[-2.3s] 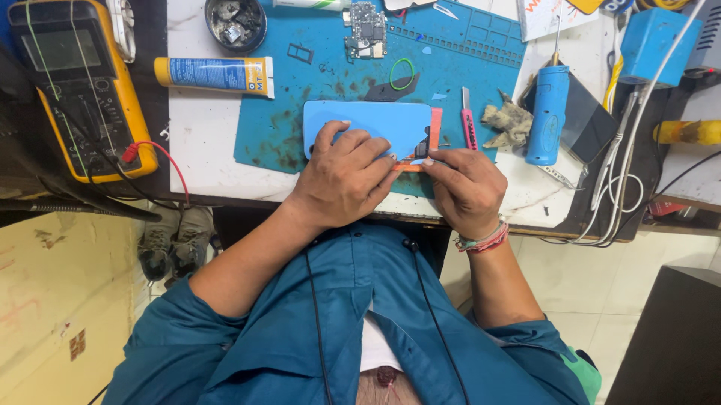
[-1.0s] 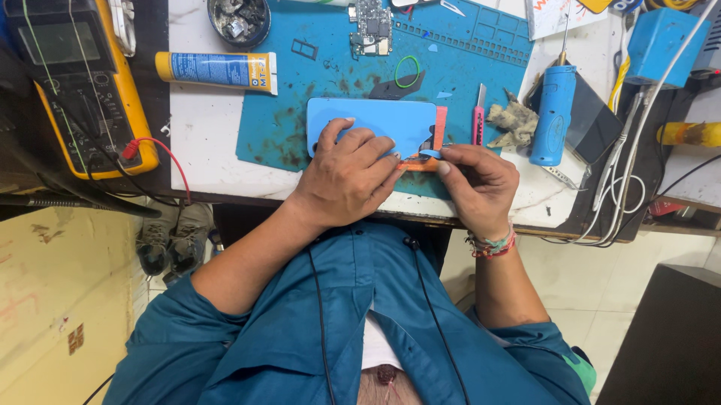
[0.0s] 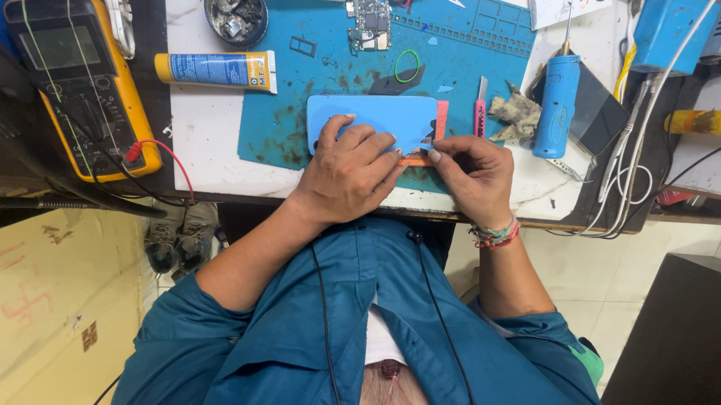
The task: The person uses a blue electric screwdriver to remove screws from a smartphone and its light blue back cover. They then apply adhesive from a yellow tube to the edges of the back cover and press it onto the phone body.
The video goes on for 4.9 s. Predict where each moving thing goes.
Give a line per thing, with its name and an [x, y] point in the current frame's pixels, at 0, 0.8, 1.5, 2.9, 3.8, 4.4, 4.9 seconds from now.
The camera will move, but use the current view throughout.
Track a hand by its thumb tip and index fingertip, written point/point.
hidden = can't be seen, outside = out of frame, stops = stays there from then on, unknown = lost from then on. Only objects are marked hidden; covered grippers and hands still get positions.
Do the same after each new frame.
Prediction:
left hand: [398, 169]/[394, 157] [399, 170]/[395, 157] [399, 168]/[395, 157] [401, 175]/[407, 140] stops
right hand: [435, 154]/[437, 147] [445, 150]/[444, 144] [441, 136]/[438, 129] [433, 131]/[441, 126] [427, 140]/[439, 130] [434, 130]/[438, 130] [429, 127]/[436, 133]

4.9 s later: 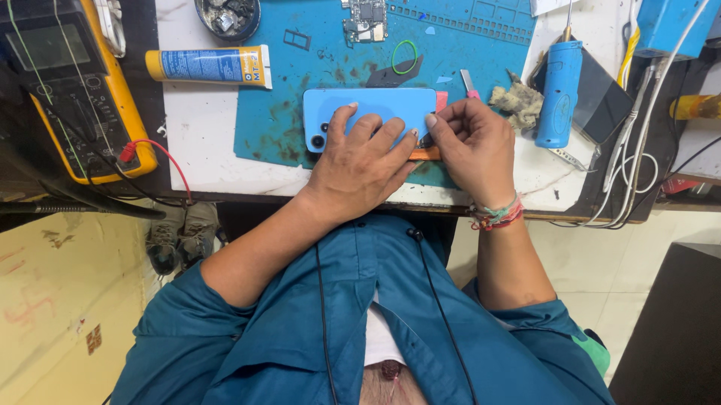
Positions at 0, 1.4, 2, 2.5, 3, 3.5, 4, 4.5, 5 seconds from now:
yellow and blue adhesive tube: [210, 65] [210, 65] [210, 65] [210, 65] [210, 65] [210, 65] [210, 65] [207, 71] [483, 71]
tiny light blue back cover chip: [430, 30] [430, 31] [436, 110] [441, 95] [435, 108] hidden hidden hidden hidden
left hand: [410, 167]/[412, 134] [413, 163]/[404, 134] [410, 162]/[405, 133] [408, 160]/[403, 132] [406, 159]/[400, 131] [407, 160]/[401, 133] [416, 168]/[391, 106] [412, 150]/[398, 92] [422, 174]/[397, 90]
right hand: [432, 119]/[439, 125] [430, 32]/[447, 18] [447, 114]/[448, 90] [446, 98]/[457, 84] [433, 111]/[450, 100] [448, 61]/[456, 60] [286, 30]/outside [230, 91]/[231, 68] [485, 114]/[482, 85]

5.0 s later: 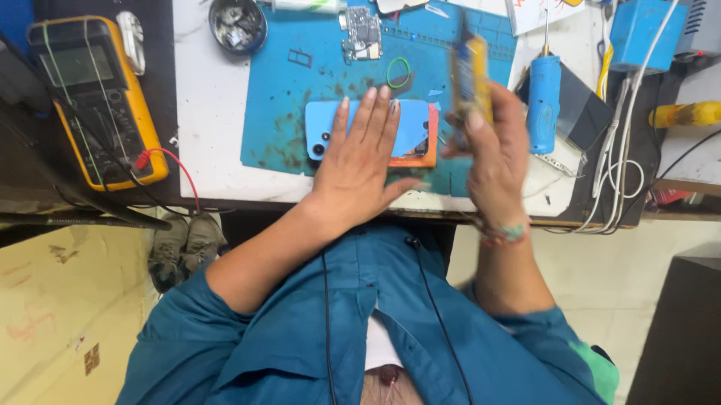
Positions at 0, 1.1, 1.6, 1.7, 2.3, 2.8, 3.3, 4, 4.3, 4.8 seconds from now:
yellow and blue adhesive tube: [471, 81] [485, 156] [480, 154] [480, 155] [478, 154] [491, 159] [477, 170] [474, 176] [479, 171] [474, 173]
left hand: [419, 178]/[394, 101] [415, 180]/[403, 163] [411, 182]/[401, 164] [411, 182]/[401, 163] [411, 182]/[401, 161] [411, 182]/[401, 160] [411, 182]/[400, 162] stops
right hand: [474, 119]/[471, 94] [484, 156]/[498, 147] [477, 152]/[492, 146] [478, 152]/[492, 146] [477, 152]/[489, 147] [489, 156]/[503, 154] [476, 167]/[487, 164] stops

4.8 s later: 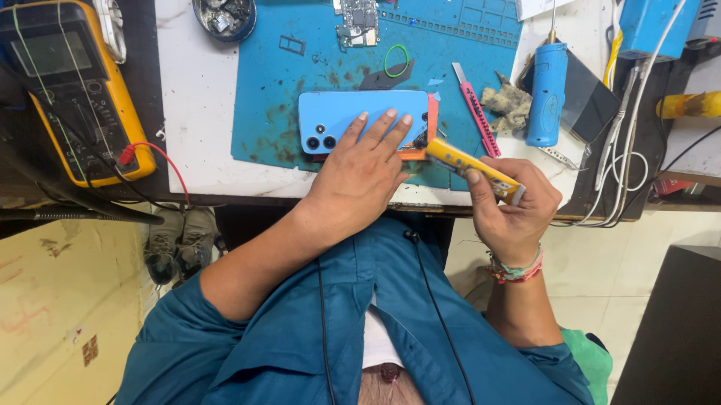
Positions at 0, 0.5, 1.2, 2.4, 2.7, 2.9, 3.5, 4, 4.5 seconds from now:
yellow and blue adhesive tube: [473, 170] [478, 174] [466, 174] [459, 175] [469, 175] [470, 174] [474, 173] [479, 168] [477, 168]
right hand: [474, 167]/[487, 163] [478, 168]/[489, 165] [466, 170]/[479, 167] [461, 173]/[473, 170] [468, 171]/[480, 168] [469, 170]/[481, 167] [472, 168]/[486, 165] stops

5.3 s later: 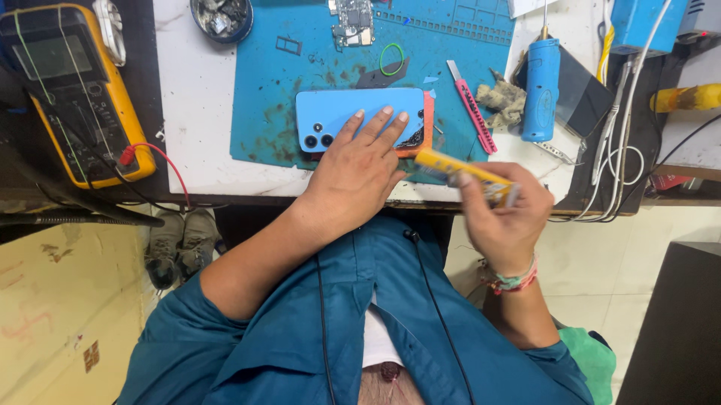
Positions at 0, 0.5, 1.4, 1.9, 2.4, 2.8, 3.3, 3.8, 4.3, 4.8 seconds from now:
yellow and blue adhesive tube: [464, 174] [446, 173] [415, 178] [417, 177] [419, 179] [416, 182] [411, 193] [408, 191] [413, 184] [425, 181]
left hand: [404, 180]/[389, 159] [344, 101]/[378, 110] [340, 106]/[379, 122] [338, 107]/[377, 123] [339, 107]/[376, 122] [337, 106]/[373, 121] [343, 109]/[373, 120] [341, 110]/[368, 119] [342, 115]/[367, 119] [352, 121]/[378, 118]
right hand: [473, 171]/[481, 171] [479, 180]/[470, 168] [437, 187]/[431, 173] [437, 188]/[434, 173] [437, 190]/[433, 174] [425, 198]/[436, 183] [400, 212]/[429, 200] [394, 213]/[418, 204] [411, 203]/[428, 184] [446, 188]/[438, 169]

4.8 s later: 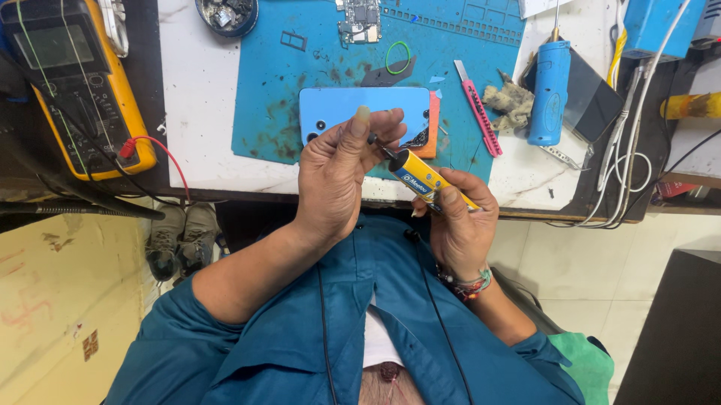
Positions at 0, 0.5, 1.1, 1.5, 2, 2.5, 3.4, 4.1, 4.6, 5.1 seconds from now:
yellow and blue adhesive tube: [429, 183] [455, 130] [514, 24] stops
tiny light blue back cover chip: [438, 93] [438, 93] [438, 93] [438, 93] [439, 96] [442, 96] [429, 115] stops
left hand: [358, 123]/[385, 119] [367, 142]/[380, 97] [394, 168]/[392, 134] [395, 174]/[391, 132] [396, 172]/[392, 133] stops
right hand: [450, 192]/[443, 172] [487, 136]/[468, 117] [458, 71]/[467, 59] [453, 84]/[457, 73] [443, 92]/[451, 77] [446, 94]/[457, 75] [432, 115]/[449, 98] [444, 111]/[443, 111] [432, 115]/[441, 111] [444, 109]/[442, 111]

